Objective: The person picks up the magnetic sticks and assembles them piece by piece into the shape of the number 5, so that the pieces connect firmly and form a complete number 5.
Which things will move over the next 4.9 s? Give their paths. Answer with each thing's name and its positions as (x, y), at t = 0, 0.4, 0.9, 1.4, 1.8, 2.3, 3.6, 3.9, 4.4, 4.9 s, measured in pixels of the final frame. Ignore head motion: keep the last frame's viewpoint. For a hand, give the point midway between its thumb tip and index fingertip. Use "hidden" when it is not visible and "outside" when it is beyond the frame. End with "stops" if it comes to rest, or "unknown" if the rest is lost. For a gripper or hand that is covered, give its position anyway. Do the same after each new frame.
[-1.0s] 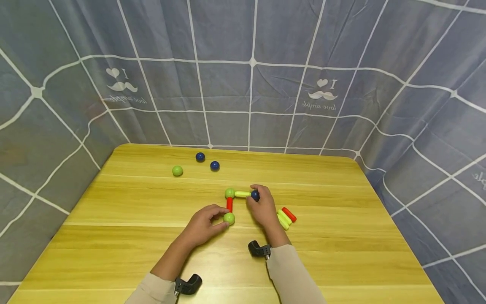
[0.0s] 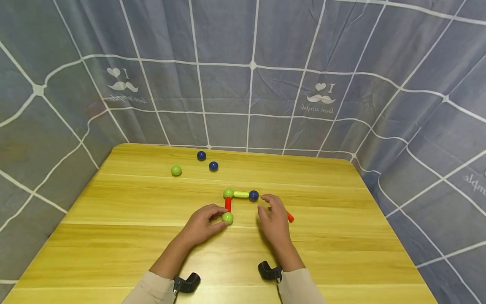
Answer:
yellow-green magnetic stick: (280, 221) (280, 221) (280, 221) (274, 219) (269, 222) (267, 223) (250, 218) (245, 219) (241, 220) (241, 220)
right hand: (258, 202) (265, 212) (270, 218) (268, 219) (263, 224) (263, 225) (247, 218) (242, 219) (237, 221) (238, 221)

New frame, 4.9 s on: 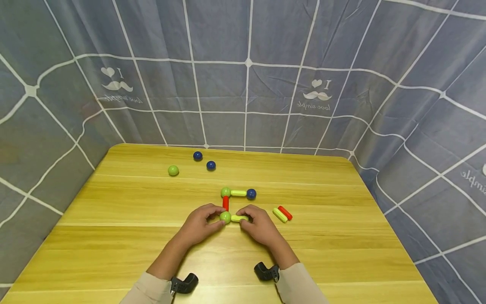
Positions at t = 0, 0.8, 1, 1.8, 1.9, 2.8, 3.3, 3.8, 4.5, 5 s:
blue magnetic ball: (211, 165) (211, 165) (211, 165) (211, 165) (211, 165) (211, 165) (211, 165) (211, 166) (220, 168) (226, 169)
right hand: (236, 219) (237, 217) (237, 217) (240, 207) (240, 203) (221, 173) (212, 166) (206, 166) (213, 167) (221, 169)

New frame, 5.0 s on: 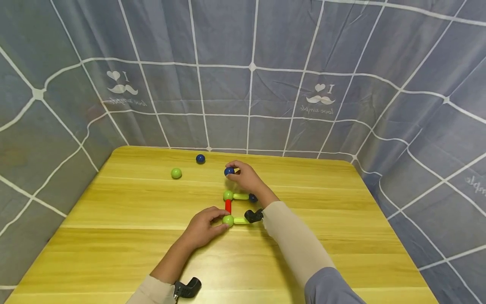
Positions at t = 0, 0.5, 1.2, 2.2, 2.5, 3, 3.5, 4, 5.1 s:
blue magnetic ball: (229, 172) (244, 187) (259, 217) (258, 220) (257, 220) (257, 220) (256, 217) stops
right hand: (224, 172) (239, 187) (253, 216) (252, 221) (252, 220) (254, 219) (269, 215) (270, 217) (270, 223)

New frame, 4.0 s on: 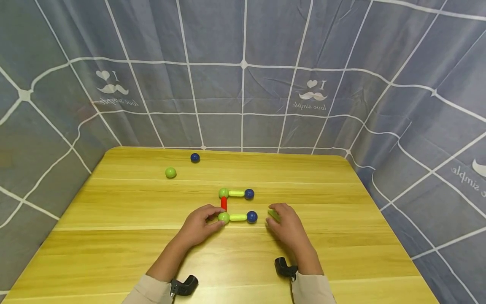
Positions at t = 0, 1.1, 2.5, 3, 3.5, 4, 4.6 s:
yellow-green magnetic stick: (274, 215) (270, 219) (251, 226) stops
right hand: (266, 214) (266, 219) (250, 223) (249, 223) (251, 219) (247, 209) (247, 210)

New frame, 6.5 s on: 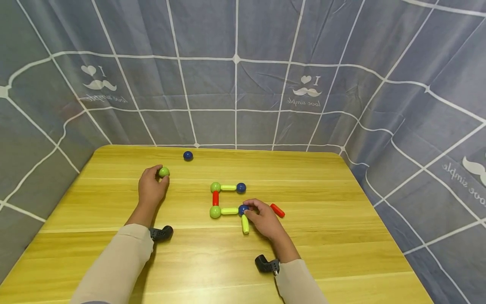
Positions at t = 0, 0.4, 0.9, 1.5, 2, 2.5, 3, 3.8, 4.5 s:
green magnetic ball: (163, 172) (164, 173) (162, 182) (168, 194) (197, 210) (228, 231) (238, 236) (246, 239) (248, 238)
left hand: (160, 172) (162, 173) (162, 181) (168, 194) (198, 210) (228, 232) (241, 239) (246, 243) (245, 242)

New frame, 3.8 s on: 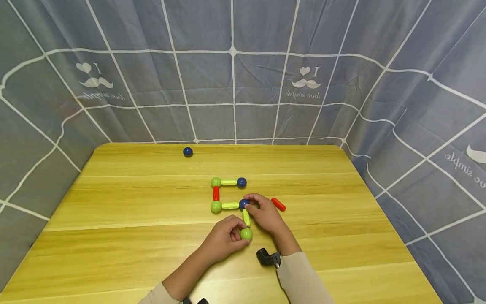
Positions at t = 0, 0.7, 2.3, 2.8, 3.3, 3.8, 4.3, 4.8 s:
left hand: (246, 237) (245, 237) (214, 206) stops

